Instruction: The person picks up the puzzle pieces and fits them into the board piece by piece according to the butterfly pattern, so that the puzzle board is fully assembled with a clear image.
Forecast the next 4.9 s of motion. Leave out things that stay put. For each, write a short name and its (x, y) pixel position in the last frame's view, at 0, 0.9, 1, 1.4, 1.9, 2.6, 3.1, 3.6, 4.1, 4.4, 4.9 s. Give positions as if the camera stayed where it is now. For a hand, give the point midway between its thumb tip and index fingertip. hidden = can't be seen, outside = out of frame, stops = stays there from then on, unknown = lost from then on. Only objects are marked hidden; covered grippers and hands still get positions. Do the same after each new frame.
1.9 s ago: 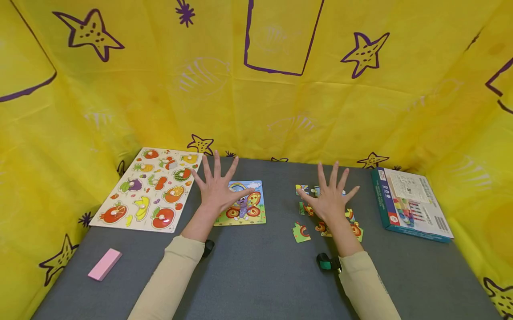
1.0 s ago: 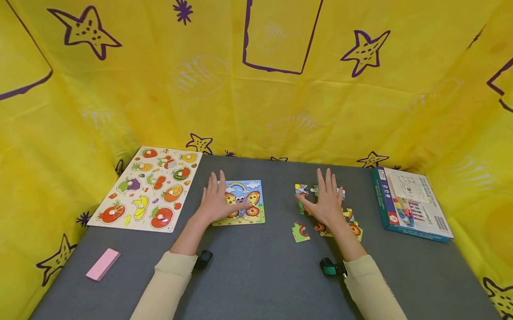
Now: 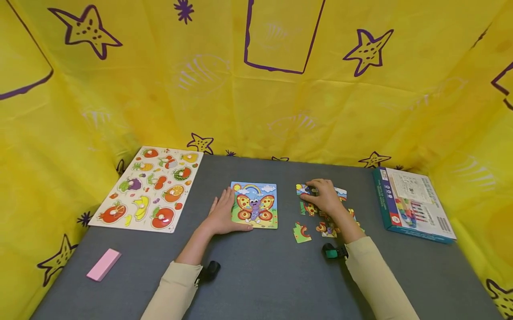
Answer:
corner puzzle piece with sun: (304, 189) (303, 188) (303, 188) (287, 190) (242, 190) stops
right hand: (302, 191) (302, 190) (302, 188) (287, 185) (248, 188) (241, 193) (242, 192) (245, 190) (293, 182) (316, 189) (322, 192)

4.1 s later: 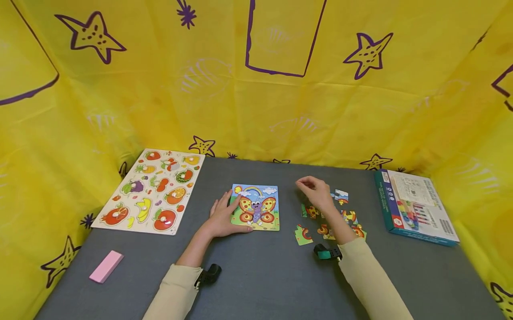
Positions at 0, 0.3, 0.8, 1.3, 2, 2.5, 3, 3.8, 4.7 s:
blue puzzle piece with rainbow: (322, 193) (322, 193) (322, 193) (322, 192) (262, 192) (251, 192) stops
right hand: (294, 184) (317, 191) (323, 194) (323, 192) (267, 188) (253, 188) (252, 189) (251, 190) (256, 196)

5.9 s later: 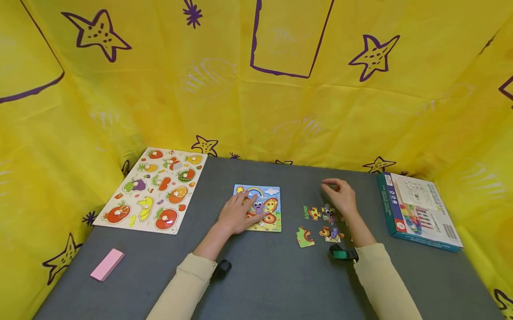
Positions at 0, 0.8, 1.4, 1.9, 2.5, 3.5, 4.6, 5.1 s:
corner puzzle piece with cloud: hidden (345, 199) (336, 191) (287, 190) (271, 193) stops
right hand: (320, 184) (343, 200) (338, 186) (288, 186) (270, 191) (269, 191) (267, 195) (267, 196)

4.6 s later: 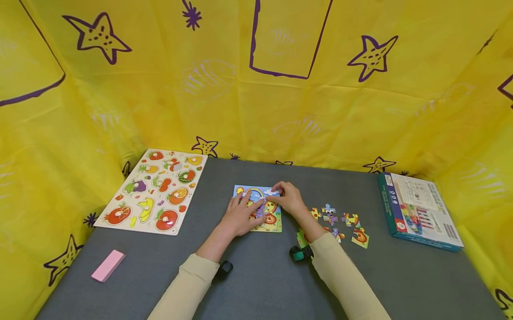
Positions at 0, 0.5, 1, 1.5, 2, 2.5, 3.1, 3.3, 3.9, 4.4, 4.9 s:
green-edged puzzle piece with wing: (315, 212) (315, 212) (315, 212) (315, 212) (313, 212) (311, 212) (308, 213) (297, 210) (244, 206) stops
left hand: (261, 209) (261, 209) (250, 206) unknown
right hand: (267, 196) (267, 196) (267, 197) (267, 197) (285, 189) (313, 212) (311, 213) (299, 208) (248, 203) (244, 203) (244, 203)

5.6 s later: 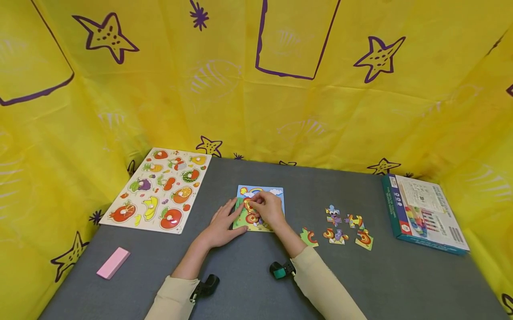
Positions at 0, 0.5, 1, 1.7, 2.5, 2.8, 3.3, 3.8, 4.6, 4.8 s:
puzzle piece with purple butterfly face: (333, 214) (333, 214) (333, 214) (333, 214) (334, 214) (335, 212) (300, 205) (264, 207) stops
right hand: (247, 203) (245, 208) (246, 207) (296, 200) (332, 217) (333, 213) (303, 200) (266, 202) (260, 203) (260, 204)

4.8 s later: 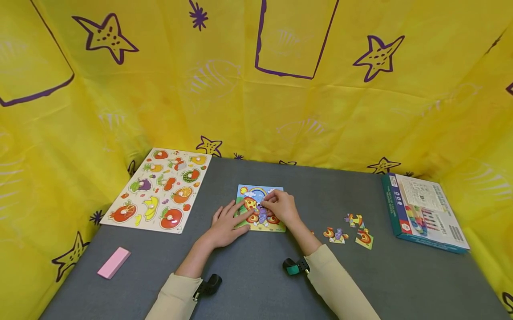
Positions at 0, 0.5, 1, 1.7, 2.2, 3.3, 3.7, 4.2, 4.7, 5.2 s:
puzzle piece with yellow wing and purple tab: (355, 220) (355, 220) (355, 220) (355, 220) (355, 220) (354, 219) (350, 216) (349, 215) (303, 204) (274, 205)
right hand: (260, 203) (259, 203) (257, 202) (258, 204) (259, 204) (355, 220) (352, 218) (350, 219) (307, 200) (275, 202)

